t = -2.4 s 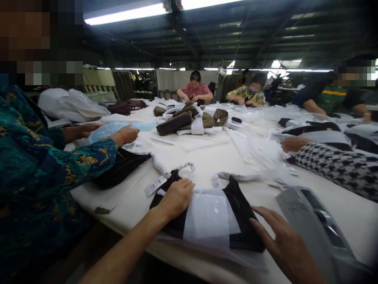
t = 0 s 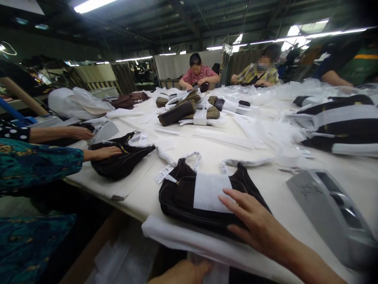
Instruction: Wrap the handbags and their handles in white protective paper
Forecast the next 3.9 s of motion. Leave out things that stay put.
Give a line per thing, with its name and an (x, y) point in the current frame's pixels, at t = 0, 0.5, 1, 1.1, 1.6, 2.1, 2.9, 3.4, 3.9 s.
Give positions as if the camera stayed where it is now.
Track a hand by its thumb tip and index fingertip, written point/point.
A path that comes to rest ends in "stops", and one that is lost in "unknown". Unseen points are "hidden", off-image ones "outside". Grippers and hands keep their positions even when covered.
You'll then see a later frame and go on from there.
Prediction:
black handbag with gold logo: (213, 205) (213, 205) (213, 205) (213, 205) (216, 202) (212, 197) (206, 189) (191, 187) (216, 199)
wide white paper band: (211, 193) (213, 156) stops
long folded white paper strip: (204, 244) (204, 244) (216, 179) (270, 159) (287, 174) stops
right hand: (233, 228)/(219, 208) (230, 143)/(230, 137) (242, 218)/(237, 192) (269, 179)/(274, 162) (210, 171)/(206, 167) (205, 171)/(205, 170) (197, 171)/(192, 173) unknown

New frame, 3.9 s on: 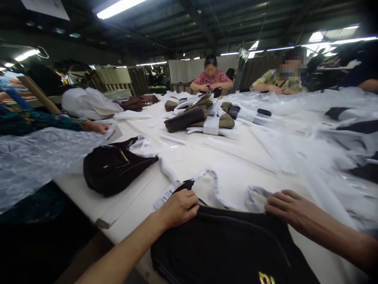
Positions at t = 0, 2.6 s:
left hand: (198, 207)/(195, 210) (246, 252)/(238, 268)
right hand: (278, 209)/(270, 213) (241, 259)/(237, 260)

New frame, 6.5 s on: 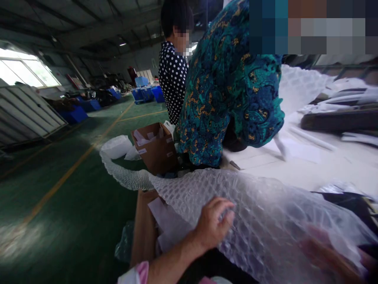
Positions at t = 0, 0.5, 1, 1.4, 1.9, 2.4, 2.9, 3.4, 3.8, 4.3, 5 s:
torn-off bubble wrap sheet: (289, 229) (326, 236) outside outside outside hidden outside (375, 201) outside outside outside
long bubble wrap strip: (171, 191) (177, 203) (163, 208) (169, 206) (177, 196) (180, 192) (180, 192) hidden hidden hidden hidden
left hand: (231, 214)/(235, 207) (215, 184)/(216, 186) (246, 198)/(243, 203) (257, 201)/(250, 216) unknown

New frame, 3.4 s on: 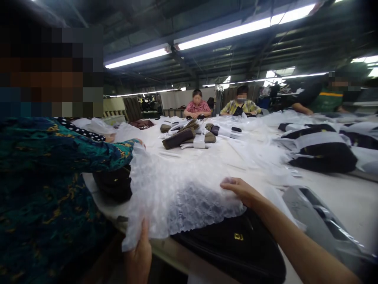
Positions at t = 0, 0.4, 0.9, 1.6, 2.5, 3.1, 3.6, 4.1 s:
torn-off bubble wrap sheet: (177, 197) (198, 155) (171, 147) (205, 147) (220, 175) (227, 172) (227, 172) (219, 174)
coiled white-wrapped strap: hidden (219, 191) (213, 185) (212, 200) (203, 188) (190, 179) (190, 182) (188, 183)
left hand: (148, 216)/(145, 205) (200, 184)/(187, 164) (164, 164)/(157, 158) (200, 160)/(199, 154) (198, 192)/(197, 184) (189, 185)/(184, 179) (188, 187)/(184, 181) (186, 187)/(182, 182)
right hand: (219, 185)/(222, 188) (202, 153)/(197, 158) (221, 191)/(217, 182) (226, 198)/(212, 192) (218, 193)/(211, 175) (248, 194)/(245, 189) (254, 188)/(245, 184) (232, 181)/(229, 173)

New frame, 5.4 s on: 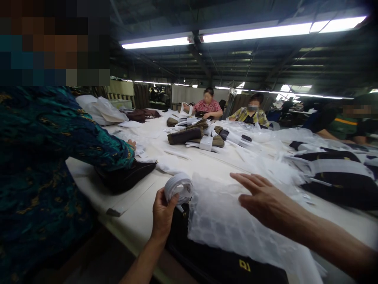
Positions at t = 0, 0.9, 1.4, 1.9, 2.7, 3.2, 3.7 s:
black handbag with gold logo: (221, 252) (221, 252) (221, 252) (221, 252) (221, 252) (221, 252) (218, 233)
torn-off bubble wrap sheet: (239, 225) (242, 227) (240, 228) (248, 227) (254, 223) (251, 207) (246, 195)
coiled white-wrapped strap: (179, 189) (214, 209) hidden hidden hidden hidden (235, 192)
left hand: (176, 194)/(171, 189) (209, 218)/(207, 203) unknown
right hand: (246, 204)/(251, 213) (240, 206)/(241, 215) (232, 195)/(224, 193) (263, 235)/(252, 233) (244, 208)/(243, 209) (237, 195)/(229, 183) (236, 173)/(235, 174)

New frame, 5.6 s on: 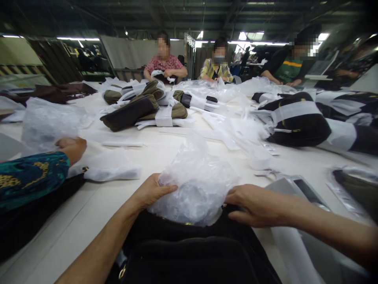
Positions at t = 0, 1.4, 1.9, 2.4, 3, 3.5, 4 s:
black handbag with gold logo: (192, 252) hidden hidden outside outside outside (213, 267)
torn-off bubble wrap sheet: (195, 185) (173, 186) (186, 202) (180, 216) (188, 208) (179, 213) (177, 218)
left hand: (178, 187)/(175, 186) (156, 188)/(164, 183) (162, 212)/(172, 205) (160, 231)/(168, 227) (163, 237)/(173, 229) (153, 241)/(162, 241) (173, 237)/(177, 222)

